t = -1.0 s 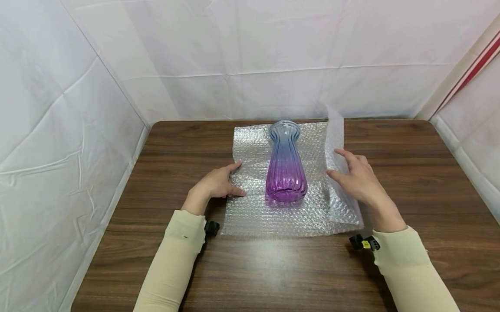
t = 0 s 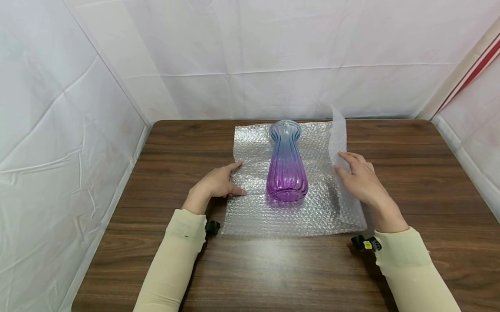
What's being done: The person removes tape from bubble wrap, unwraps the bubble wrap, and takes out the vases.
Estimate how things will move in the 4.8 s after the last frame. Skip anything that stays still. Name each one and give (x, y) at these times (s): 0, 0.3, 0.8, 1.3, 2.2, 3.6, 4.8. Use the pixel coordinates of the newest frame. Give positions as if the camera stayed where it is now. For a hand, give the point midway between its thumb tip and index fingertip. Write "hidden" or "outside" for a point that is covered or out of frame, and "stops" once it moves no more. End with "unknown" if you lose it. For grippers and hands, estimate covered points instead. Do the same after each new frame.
right hand: (335, 157) (335, 156) (336, 156) (339, 158) (344, 160) (353, 161) (356, 162)

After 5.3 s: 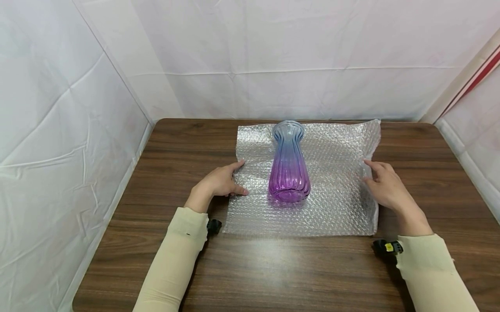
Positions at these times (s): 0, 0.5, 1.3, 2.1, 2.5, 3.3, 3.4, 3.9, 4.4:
right hand: (362, 167) (364, 168) (367, 172) (371, 174) (374, 175) (378, 174) (380, 173) (380, 175) (379, 179)

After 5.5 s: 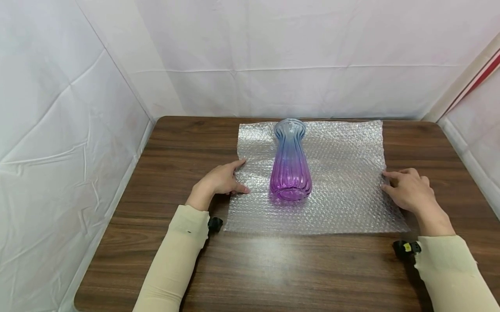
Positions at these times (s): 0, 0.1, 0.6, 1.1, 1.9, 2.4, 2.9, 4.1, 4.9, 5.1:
left hand: (251, 173) (250, 173) (251, 173) (250, 174) (248, 171) (245, 164) (249, 157) (267, 156) (278, 154) (280, 153)
right hand: (380, 177) (380, 177) (380, 177) (380, 176) (383, 176) (377, 167) (364, 166) (324, 161) (308, 159) (305, 158)

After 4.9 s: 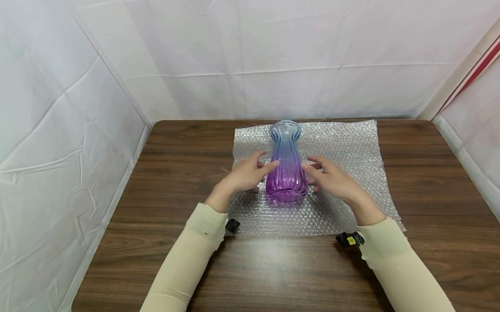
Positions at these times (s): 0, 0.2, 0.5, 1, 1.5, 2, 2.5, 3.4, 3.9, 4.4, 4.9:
blue and purple glass vase: (286, 165) (286, 165) (286, 165) (286, 164) (287, 164) (286, 164) (285, 161) (278, 157) (275, 156) (271, 154) (267, 151)
left hand: (274, 156) (276, 155) (278, 156) (283, 156) (285, 158) (285, 158) (284, 156) (274, 157) (271, 156) (267, 155) (263, 153)
right hand: (304, 160) (301, 159) (297, 159) (297, 159) (296, 160) (298, 159) (296, 157) (290, 158) (286, 158) (282, 156) (279, 153)

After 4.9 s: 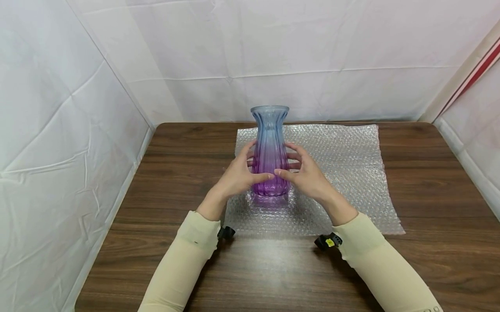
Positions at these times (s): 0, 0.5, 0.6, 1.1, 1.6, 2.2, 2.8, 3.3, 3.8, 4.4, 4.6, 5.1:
blue and purple glass vase: (270, 154) (266, 154) (264, 153) (258, 150) (252, 147) (243, 144) (237, 142) (232, 141) (226, 138) (218, 136) (217, 136) (212, 136)
left hand: (266, 156) (262, 155) (262, 156) (257, 157) (251, 156) (243, 152) (238, 149) (233, 146) (228, 143) (221, 142) (219, 141) (214, 140)
right hand: (281, 156) (276, 155) (275, 155) (267, 154) (262, 152) (252, 149) (246, 147) (239, 145) (234, 143) (228, 139) (226, 138) (222, 138)

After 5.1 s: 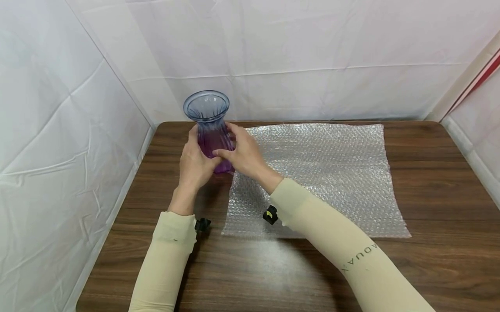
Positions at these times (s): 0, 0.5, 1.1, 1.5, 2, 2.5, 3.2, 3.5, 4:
blue and purple glass vase: (213, 135) (210, 134) (208, 132) (204, 132) (201, 133) (199, 133) (198, 133) stops
left hand: (215, 140) (212, 139) (210, 136) (207, 136) (205, 136) (204, 137) (203, 137) stops
right hand: (223, 137) (220, 135) (218, 131) (216, 131) (213, 131) stops

